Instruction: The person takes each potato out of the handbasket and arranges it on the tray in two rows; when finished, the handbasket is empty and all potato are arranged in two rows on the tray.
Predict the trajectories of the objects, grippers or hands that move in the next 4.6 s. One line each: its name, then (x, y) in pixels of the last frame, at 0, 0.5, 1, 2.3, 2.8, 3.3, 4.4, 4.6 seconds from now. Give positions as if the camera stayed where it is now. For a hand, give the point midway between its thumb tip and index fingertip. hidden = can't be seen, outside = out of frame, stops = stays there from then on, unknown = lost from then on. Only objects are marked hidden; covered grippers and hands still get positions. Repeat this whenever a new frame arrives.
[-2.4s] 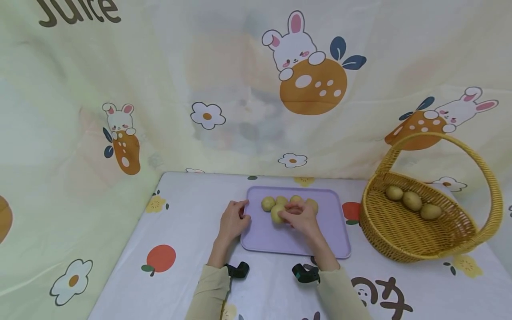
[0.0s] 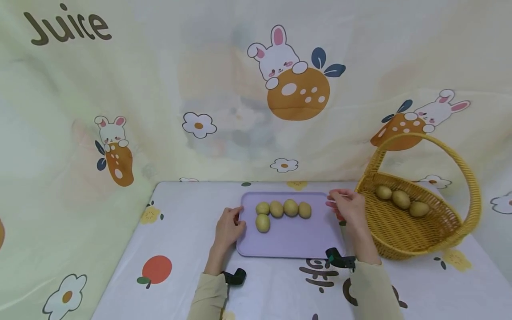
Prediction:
yellow-brown potato: (401, 199) (401, 199) hidden (392, 201) (388, 202) (384, 204) (372, 200) (371, 199)
right hand: (336, 191) (370, 183) (395, 182) (401, 198) unknown

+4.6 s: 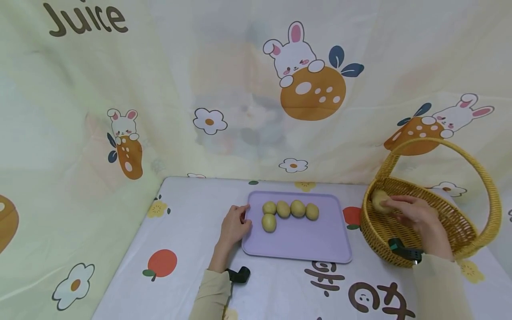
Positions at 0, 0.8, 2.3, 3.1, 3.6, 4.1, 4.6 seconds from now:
yellow-brown potato: (382, 204) (369, 197) (302, 218) (288, 226) stops
right hand: (388, 199) (374, 193) (311, 212) (298, 220) (296, 222) (298, 219) (311, 212)

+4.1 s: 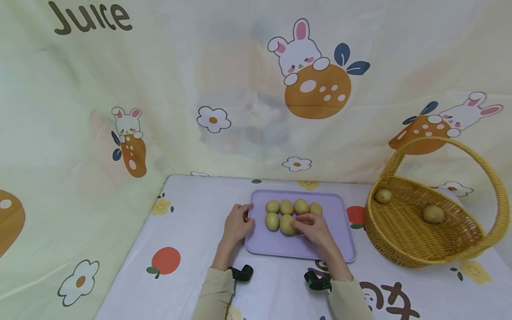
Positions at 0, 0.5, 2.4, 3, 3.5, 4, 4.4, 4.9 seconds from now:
yellow-brown potato: (382, 196) (382, 196) (382, 196) (386, 193) (389, 190) (373, 192) (356, 191) (333, 200)
right hand: (302, 219) (315, 211) (395, 188) unknown

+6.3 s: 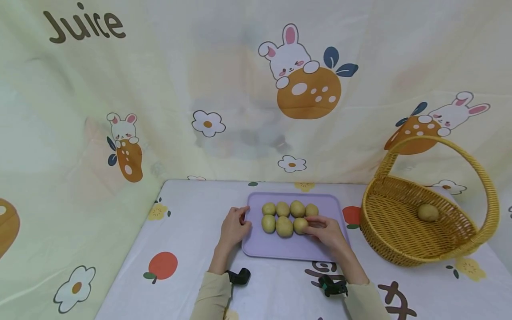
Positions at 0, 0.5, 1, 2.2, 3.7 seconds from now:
right hand: (311, 221) (313, 221) (314, 219) (315, 218) (397, 190)

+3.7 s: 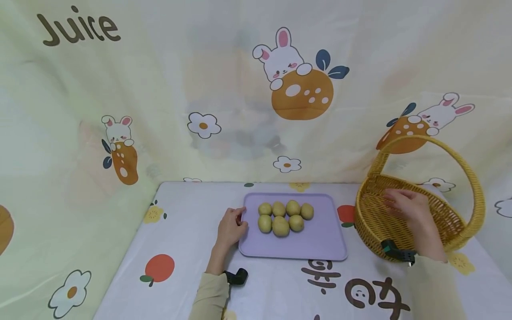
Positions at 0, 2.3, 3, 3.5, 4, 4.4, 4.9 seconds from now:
yellow-brown potato: hidden hidden (388, 204) (382, 201) (372, 201) (360, 200) (338, 205)

